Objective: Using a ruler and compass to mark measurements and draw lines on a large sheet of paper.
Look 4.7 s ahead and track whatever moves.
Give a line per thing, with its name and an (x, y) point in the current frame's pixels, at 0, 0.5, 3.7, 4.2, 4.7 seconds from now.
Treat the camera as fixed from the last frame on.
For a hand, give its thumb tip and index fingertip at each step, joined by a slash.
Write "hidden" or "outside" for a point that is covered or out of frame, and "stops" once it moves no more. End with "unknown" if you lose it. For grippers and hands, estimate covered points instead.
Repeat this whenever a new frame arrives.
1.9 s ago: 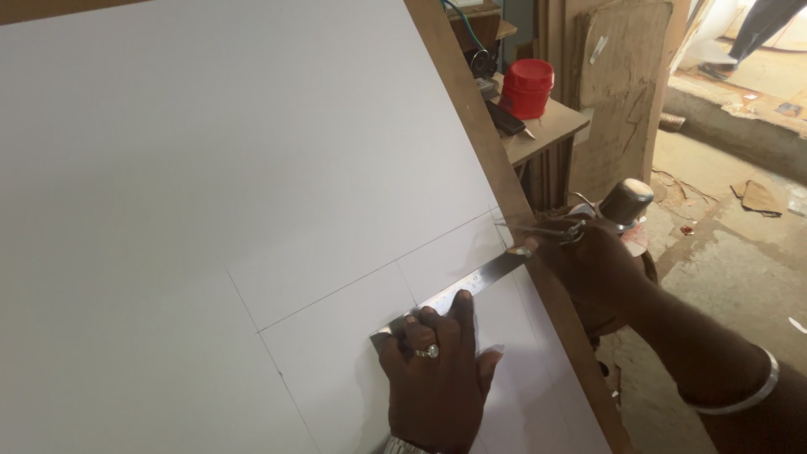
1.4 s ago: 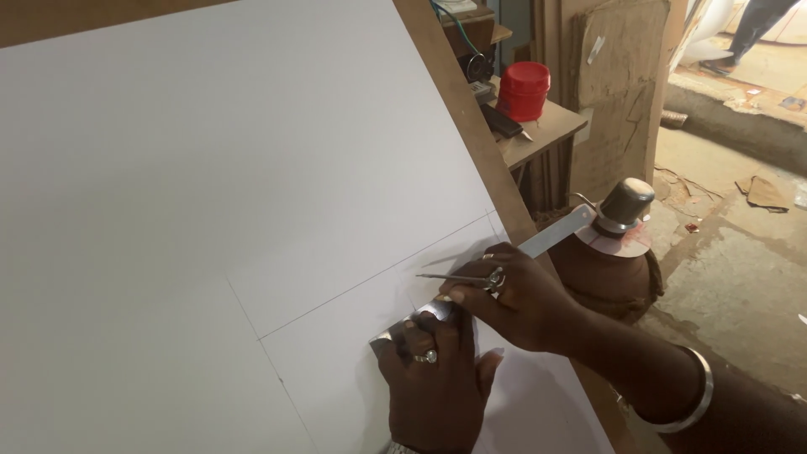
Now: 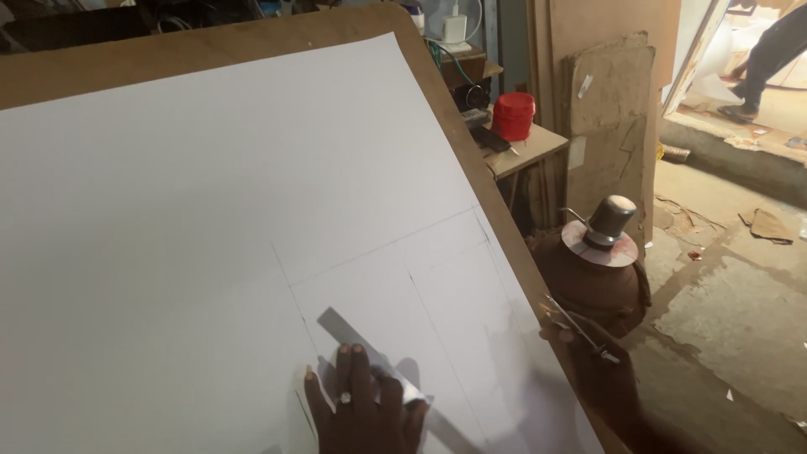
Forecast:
steel ruler: (406, 391) (373, 393) hidden hidden hidden
metal drawing compass with pencil: (583, 332) (585, 376) (568, 344) (576, 344) (583, 351)
left hand: (421, 406)/(383, 369) (387, 408)/(363, 357) unknown
right hand: (565, 331)/(554, 315) (574, 371)/(565, 350) (559, 353)/(558, 324) (566, 354)/(567, 323) (568, 361)/(570, 328)

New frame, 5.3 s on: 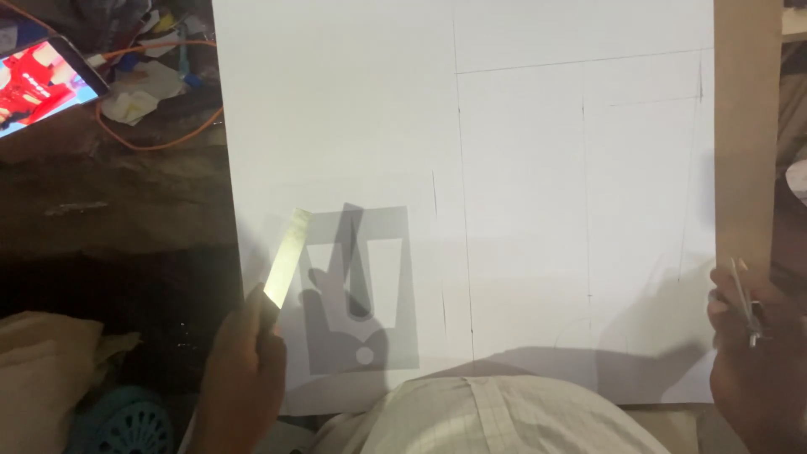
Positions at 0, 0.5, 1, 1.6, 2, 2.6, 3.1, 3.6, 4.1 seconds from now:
steel ruler: (265, 309) (307, 315) (270, 346) (433, 247) (492, 163) (509, 161) (499, 166) stops
metal drawing compass with pencil: (745, 303) (738, 292) (737, 296) (751, 279) (768, 269) (731, 293) (742, 294) (774, 268) (785, 217)
left hand: (267, 328)/(263, 298) (316, 331)/(323, 308) (333, 358)/(352, 321) (463, 255)/(490, 232) (529, 177)/(548, 161) (546, 172)/(566, 149) (540, 173)/(555, 152) (538, 173)/(556, 159) (537, 175)/(557, 161)
right hand: (720, 303)/(722, 283) (711, 293)/(709, 274) (712, 301)/(717, 275) (717, 282)/(745, 257) (739, 272)/(757, 247) (703, 284)/(718, 268) (712, 286)/(735, 269) (751, 257)/(755, 240) (754, 223)/(728, 204)

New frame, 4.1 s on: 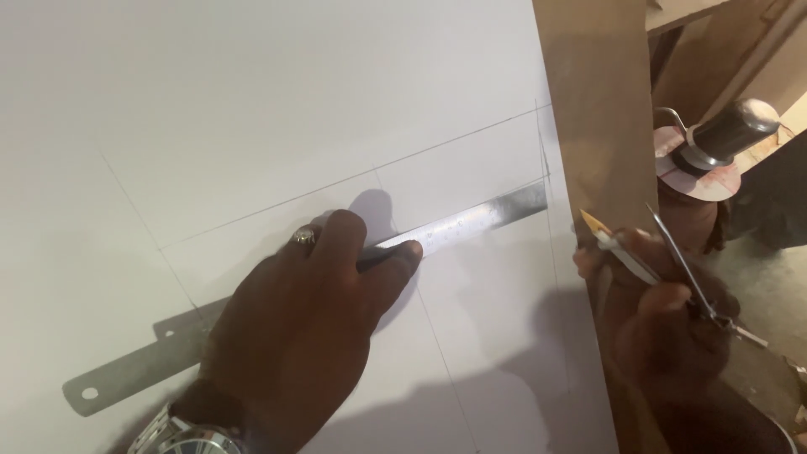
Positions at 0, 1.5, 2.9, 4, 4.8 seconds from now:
steel ruler: (318, 290) (346, 290) stops
metal drawing compass with pencil: (675, 280) (611, 225) (628, 209) (579, 227) (577, 223)
left hand: (373, 288)/(399, 253) (400, 287)/(379, 275) (397, 289)/(383, 266) (405, 292)/(382, 273) (402, 291)/(393, 269)
right hand: (644, 293)/(610, 262) (570, 225)/(559, 207) (593, 209)/(578, 189) (536, 224)/(524, 213) (534, 222)/(523, 206)

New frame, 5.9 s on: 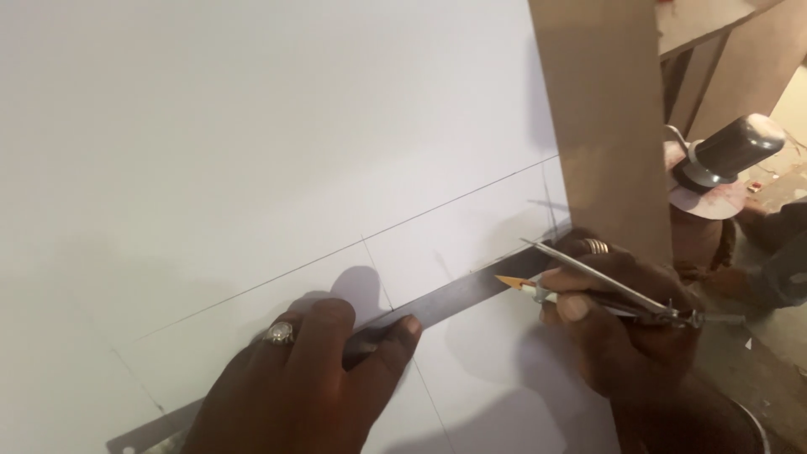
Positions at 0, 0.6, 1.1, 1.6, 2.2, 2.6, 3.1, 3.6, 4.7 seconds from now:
steel ruler: (343, 353) (341, 394) outside outside outside outside outside stops
metal drawing compass with pencil: (605, 293) (702, 398) (692, 435) (703, 451) (695, 450) (686, 448) (653, 450) (614, 447) (599, 445)
left hand: (392, 361)/(387, 334) (385, 406)/(404, 367) outside outside outside outside outside outside outside
right hand: (565, 295)/(550, 274) (681, 394)/(666, 382) (670, 428)/(657, 399) (674, 449)/(661, 418) (667, 446)/(651, 421) (659, 447)/(640, 424) (636, 450)/(622, 429) outside/(572, 436) outside/(561, 441)

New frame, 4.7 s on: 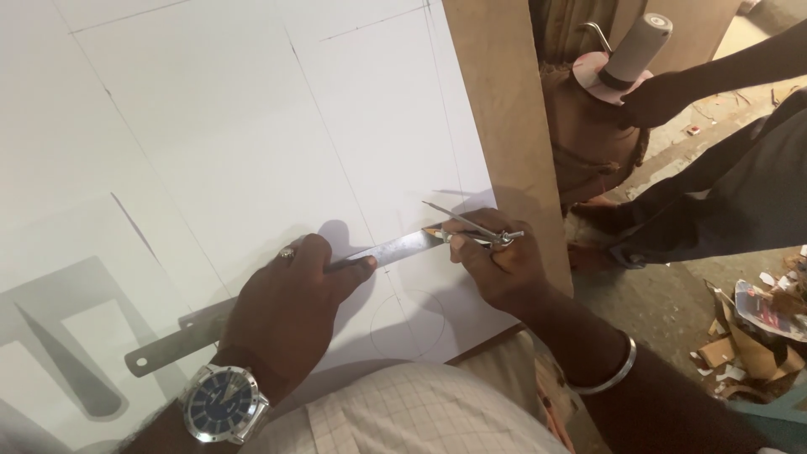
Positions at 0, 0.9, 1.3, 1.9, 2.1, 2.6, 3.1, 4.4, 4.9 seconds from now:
steel ruler: (299, 293) (298, 292) (300, 289) (334, 280) stops
metal drawing compass with pencil: (473, 230) (474, 232) (473, 228) (489, 222) stops
left hand: (339, 284)/(366, 259) (337, 288)/(364, 262) (341, 284)/(362, 259) (363, 280)/(372, 264) (362, 280)/(371, 265) (363, 279)/(374, 264) (360, 280)/(374, 267) stops
right hand: (457, 238)/(447, 232) (456, 239)/(446, 233) (455, 237)/(448, 230) (472, 230)/(465, 224) stops

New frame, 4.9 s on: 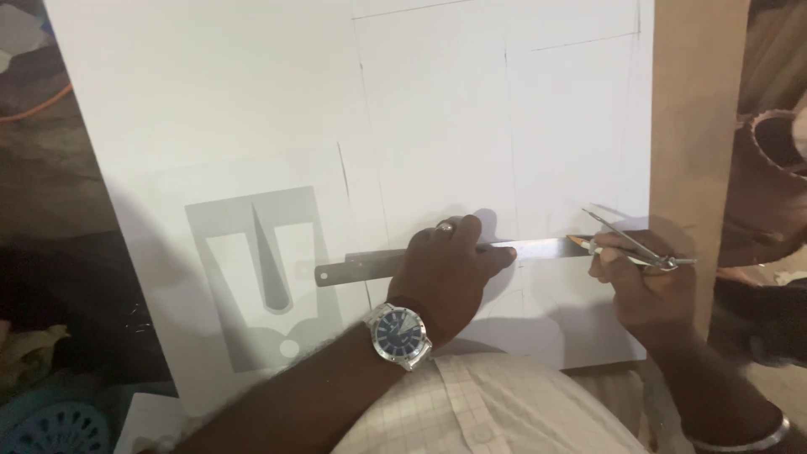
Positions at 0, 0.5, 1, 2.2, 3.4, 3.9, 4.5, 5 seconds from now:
steel ruler: (467, 257) (467, 258) (465, 258) (471, 260) (559, 184) (569, 172) (574, 169) (576, 167)
metal drawing compass with pencil: (629, 246) (631, 247) (629, 248) (649, 254) (699, 271) (632, 287) (619, 284) (620, 282)
left hand: (489, 266)/(505, 258) (490, 267)/(505, 257) (488, 267)/(505, 257) (490, 267)/(507, 259) (573, 208)/(567, 137) (580, 245)/(578, 117) (584, 245)/(579, 113) (588, 242)/(580, 112)
right hand: (608, 250)/(600, 243) (611, 251)/(601, 242) (609, 252)/(598, 244) (626, 258)/(614, 246) (675, 267)/(671, 239) (592, 296)/(634, 261) (582, 299)/(628, 260) (581, 296)/(627, 264)

